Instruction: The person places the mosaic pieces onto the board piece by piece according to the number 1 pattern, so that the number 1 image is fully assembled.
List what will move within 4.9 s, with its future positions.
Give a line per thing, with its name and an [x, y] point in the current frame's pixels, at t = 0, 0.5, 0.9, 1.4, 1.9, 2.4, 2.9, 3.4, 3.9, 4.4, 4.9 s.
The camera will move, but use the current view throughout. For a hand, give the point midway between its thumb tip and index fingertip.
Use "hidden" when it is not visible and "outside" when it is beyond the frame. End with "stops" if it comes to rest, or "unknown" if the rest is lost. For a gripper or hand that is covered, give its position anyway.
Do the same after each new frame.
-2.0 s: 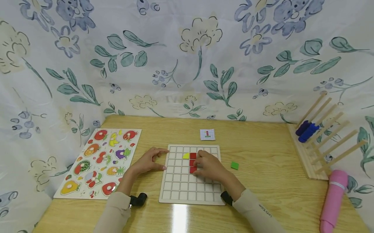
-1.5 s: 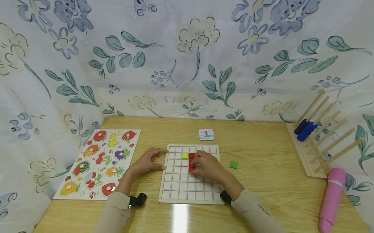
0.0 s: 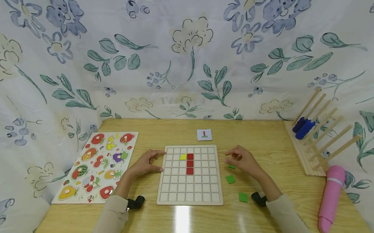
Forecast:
green square mosaic tile: [232, 166] [232, 166] [232, 164] [232, 165] [228, 164] [221, 165] [211, 167] [201, 168] [193, 171] [184, 174] [181, 175]
right hand: [221, 158] [226, 163] [227, 165] [228, 166] [225, 166] [217, 167] [207, 169] [197, 170] [189, 173] [181, 176] [177, 178]

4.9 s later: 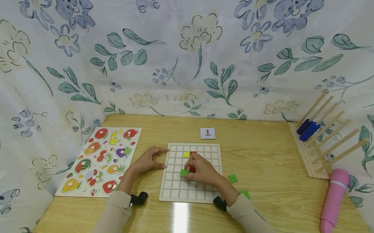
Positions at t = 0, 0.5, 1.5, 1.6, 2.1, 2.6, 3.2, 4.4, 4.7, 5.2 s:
green square mosaic tile: [233, 179] [233, 179] [233, 179] [233, 179] [233, 179] [233, 179] [233, 179] [233, 175] [230, 174] [224, 172]
right hand: [180, 175] [181, 177] [186, 169] [190, 166] [206, 166] [217, 169] [226, 176] [231, 178] [228, 176] [221, 175]

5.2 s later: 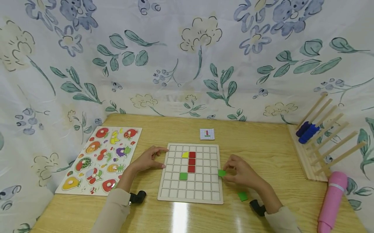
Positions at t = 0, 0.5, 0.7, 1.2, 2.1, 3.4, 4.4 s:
green square mosaic tile: [222, 173] [213, 173] [209, 173] [202, 175] [192, 173] [190, 176] [191, 176]
right hand: [219, 176] [210, 176] [207, 177] [199, 178] [189, 176] [189, 179] [203, 175]

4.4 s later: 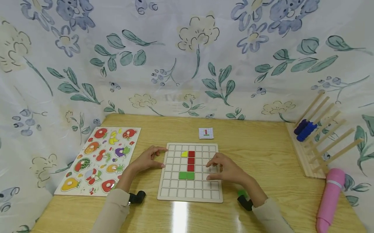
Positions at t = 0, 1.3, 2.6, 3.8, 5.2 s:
green square mosaic tile: [242, 193] [242, 193] [240, 187] [221, 179] [198, 175]
right hand: [202, 174] [233, 193] [235, 190] [217, 182] [194, 178]

